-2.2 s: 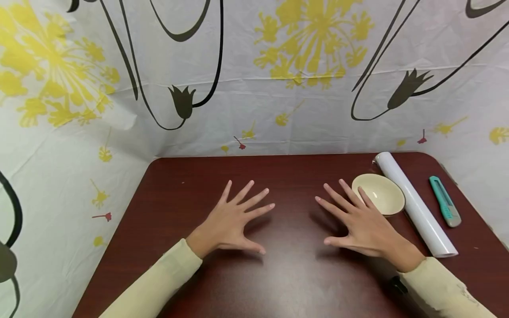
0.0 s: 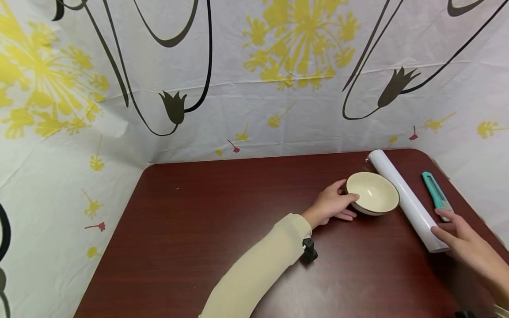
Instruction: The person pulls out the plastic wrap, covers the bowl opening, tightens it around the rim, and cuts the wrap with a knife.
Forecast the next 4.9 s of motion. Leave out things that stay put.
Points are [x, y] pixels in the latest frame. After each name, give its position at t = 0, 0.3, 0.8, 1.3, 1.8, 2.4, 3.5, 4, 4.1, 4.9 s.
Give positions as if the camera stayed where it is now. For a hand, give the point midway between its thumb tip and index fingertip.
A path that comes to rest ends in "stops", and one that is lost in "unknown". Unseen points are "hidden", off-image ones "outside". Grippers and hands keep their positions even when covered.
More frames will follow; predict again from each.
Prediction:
cream bowl with brown rim: [372, 193] [372, 194] [368, 196] [357, 203] [340, 214] [318, 225] [295, 229] stops
roll of plastic wrap: hidden [406, 200] [407, 200] [405, 200] [392, 202] [377, 204] [324, 192] [308, 186] [304, 185] [291, 185]
left hand: [359, 187] [359, 188] [354, 192] [343, 200] [326, 209] [305, 219] [280, 221] [277, 220] [277, 220] [282, 217]

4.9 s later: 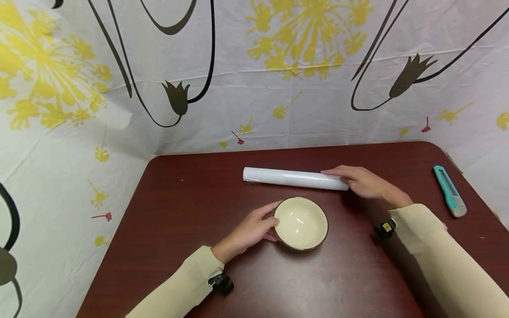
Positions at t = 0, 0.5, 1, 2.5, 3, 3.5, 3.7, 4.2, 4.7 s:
left hand: [286, 211] [291, 208] [283, 202] [254, 179] [253, 175] [252, 171] stops
right hand: [337, 176] [329, 170] [331, 168] [329, 169] [328, 169] [326, 171] [326, 172] [315, 174] [298, 183]

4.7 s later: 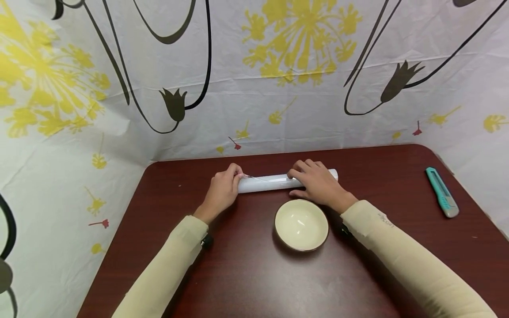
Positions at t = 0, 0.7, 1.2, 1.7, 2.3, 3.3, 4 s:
roll of plastic wrap: [288, 181] [291, 187] [295, 185] [296, 186] [296, 187] [298, 189] [299, 192]
left hand: [247, 175] [252, 178] [256, 180] [257, 181] [257, 180] [256, 177] [255, 175]
right hand: [295, 186] [300, 188] [303, 183] [308, 181] [303, 188] [309, 178] [307, 184]

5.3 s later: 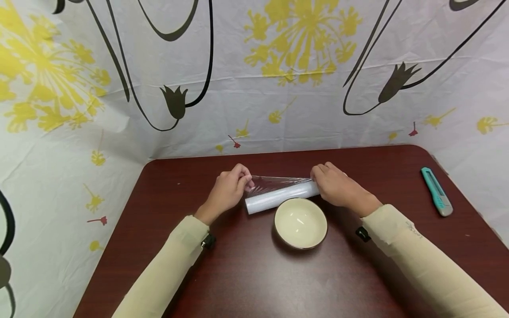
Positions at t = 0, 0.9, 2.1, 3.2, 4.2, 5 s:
left hand: [255, 177] [254, 175] [249, 172] [255, 174] [250, 153] [246, 136]
right hand: [321, 180] [322, 190] [332, 183] [332, 180] [335, 160] [339, 142]

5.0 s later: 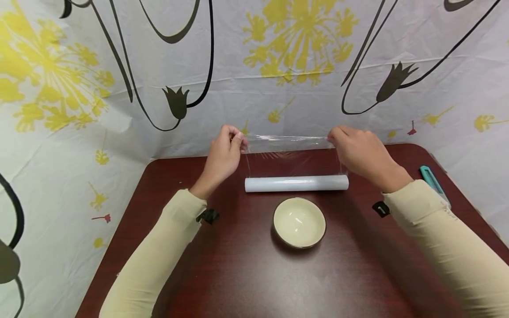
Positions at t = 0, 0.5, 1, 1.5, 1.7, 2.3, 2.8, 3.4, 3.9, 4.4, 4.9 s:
left hand: [246, 135] [242, 122] [238, 108] [235, 100] [233, 110] [228, 170] [227, 213] [237, 249] [250, 266] [258, 277] [262, 269]
right hand: [337, 141] [341, 129] [341, 114] [344, 104] [348, 113] [364, 163] [369, 220] [351, 262] [346, 276] [343, 282] [338, 253]

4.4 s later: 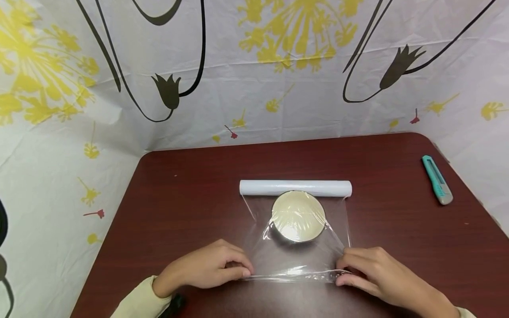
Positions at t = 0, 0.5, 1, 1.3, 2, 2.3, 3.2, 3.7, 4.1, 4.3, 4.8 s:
left hand: [256, 275] [260, 265] [257, 245] [259, 224] [268, 204] [271, 203] [276, 208] [277, 211] [281, 216] stops
right hand: [343, 279] [338, 249] [328, 221] [325, 219] [324, 213] [326, 210] [326, 207] [326, 208] [327, 209] [327, 210] [342, 194]

